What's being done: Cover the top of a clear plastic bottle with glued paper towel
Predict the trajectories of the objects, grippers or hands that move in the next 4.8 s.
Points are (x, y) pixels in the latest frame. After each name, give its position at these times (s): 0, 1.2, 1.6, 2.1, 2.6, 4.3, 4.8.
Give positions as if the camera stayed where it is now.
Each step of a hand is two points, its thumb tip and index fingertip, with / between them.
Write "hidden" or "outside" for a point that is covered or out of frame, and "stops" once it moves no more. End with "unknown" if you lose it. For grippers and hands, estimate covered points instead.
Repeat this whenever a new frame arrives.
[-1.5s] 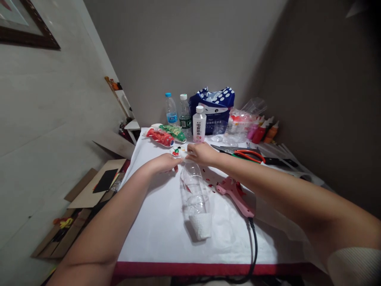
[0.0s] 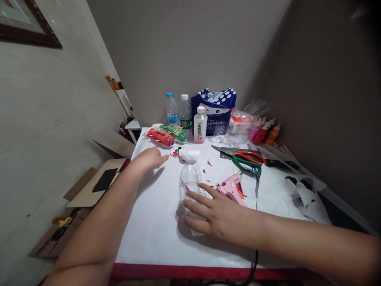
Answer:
white paper towel sheet: (274, 195) (274, 195) (274, 195) (274, 195) (326, 196) hidden (351, 246)
small red-handled scissors: hidden hidden hidden hidden hidden (270, 178) (329, 158)
left hand: (169, 156)/(160, 164) (171, 160)/(161, 166) (170, 161)/(160, 166) (169, 162)/(159, 168) (191, 147)/(179, 157) unknown

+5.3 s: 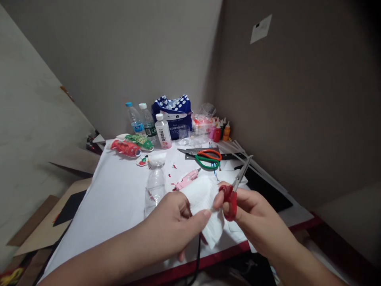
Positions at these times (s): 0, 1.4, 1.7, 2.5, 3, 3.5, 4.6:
white paper towel sheet: (205, 205) (200, 191) (200, 190) (201, 190) (203, 195) stops
small red-handled scissors: (234, 190) (213, 231) (209, 224) (211, 222) (211, 223) (210, 221) (208, 219)
left hand: (214, 213)/(205, 230) (199, 193)/(184, 210) (199, 191)/(184, 206) (200, 191)/(182, 205) (201, 197)/(192, 210) (201, 193)/(184, 220) (200, 192)/(186, 222)
right hand: (220, 206)/(216, 213) (208, 254)/(223, 265) (203, 250)/(220, 256) (207, 240)/(224, 260) (205, 250)/(222, 260) (210, 235)/(220, 257) (211, 233)/(223, 254)

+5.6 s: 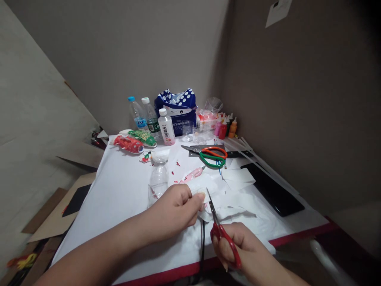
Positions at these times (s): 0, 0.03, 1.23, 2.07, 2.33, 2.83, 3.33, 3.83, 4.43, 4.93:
left hand: (208, 195)/(188, 226) (207, 195)/(188, 227) (208, 191)/(194, 213) (204, 185)/(205, 212) (210, 192)/(207, 218) (207, 195)/(196, 222) (209, 194)/(199, 216) (208, 194)/(196, 218) (208, 194)/(196, 220) (209, 201)/(193, 220)
right hand: (218, 242)/(228, 264) (218, 242)/(228, 265) (210, 239)/(226, 262) (207, 247)/(229, 266) (208, 241)/(226, 261) (207, 245)/(227, 264) (215, 239)/(227, 264) (210, 239)/(229, 263) (217, 238)/(227, 262) (210, 238)/(227, 262)

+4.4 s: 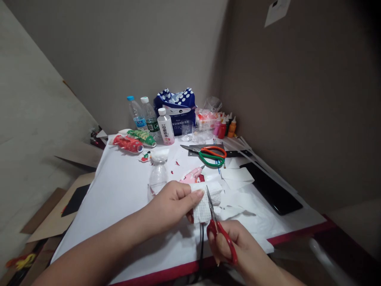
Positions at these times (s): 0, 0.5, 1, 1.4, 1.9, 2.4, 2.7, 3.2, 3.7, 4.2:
white paper towel sheet: (206, 199) (208, 196) (209, 202) (211, 199) (210, 196) (211, 196) (212, 198) (211, 206) (210, 196) (209, 196)
small red-handled scissors: (214, 219) (215, 220) (218, 230) (217, 226) (214, 223) (214, 223) (214, 221) (215, 228) (216, 224) (213, 220)
left hand: (206, 192)/(195, 218) (208, 199)/(192, 218) (205, 186)/(209, 206) (208, 194)/(206, 209) (209, 191)/(204, 213) (207, 194)/(199, 213) (206, 194)/(204, 214) (205, 189)/(203, 207) (206, 189)/(207, 207) (206, 188)/(195, 210)
right hand: (216, 236)/(226, 259) (208, 235)/(226, 260) (210, 257)/(231, 275) (217, 248)/(229, 268) (206, 243)/(225, 263) (208, 240)/(224, 262) (204, 239)/(221, 259) (205, 248)/(228, 269) (210, 243)/(228, 265) (207, 236)/(221, 255)

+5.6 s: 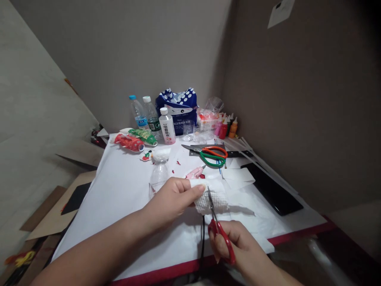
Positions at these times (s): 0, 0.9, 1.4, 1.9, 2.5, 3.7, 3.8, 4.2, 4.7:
white paper towel sheet: (211, 197) (196, 173) (199, 175) (199, 173) (199, 173) (197, 176) stops
small red-handled scissors: (215, 220) (203, 190) (206, 191) (206, 190) (205, 190) (205, 194) stops
left hand: (210, 187)/(208, 207) (193, 165)/(192, 187) (199, 169)/(196, 191) (199, 170)/(200, 192) (196, 167)/(193, 191) (192, 164)/(188, 189) (192, 164)/(187, 188) (194, 165)/(188, 191) (198, 169)/(182, 196)
right hand: (207, 237)/(225, 260) (201, 206)/(220, 212) (202, 206)/(217, 214) (203, 208)/(220, 213) (200, 206)/(217, 215) (200, 211)/(218, 217) (201, 212)/(217, 217) (205, 212)/(220, 216) (209, 215)/(219, 217)

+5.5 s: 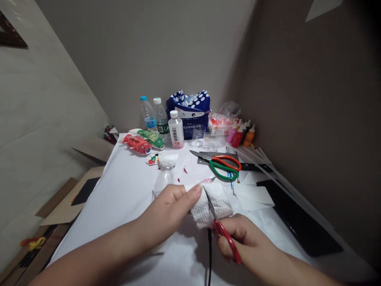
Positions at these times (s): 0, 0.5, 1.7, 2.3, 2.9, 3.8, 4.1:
left hand: (205, 185)/(199, 221) (208, 188)/(200, 220) (203, 193)/(181, 216) (209, 195)/(192, 218) (205, 196)/(186, 213) (203, 199)/(189, 209) (208, 200)/(194, 210)
right hand: (212, 247)/(233, 257) (213, 248)/(229, 256) (208, 248)/(230, 259) (219, 246)/(231, 265) (208, 247)/(231, 261) (207, 245)/(228, 260) (208, 245)/(227, 260)

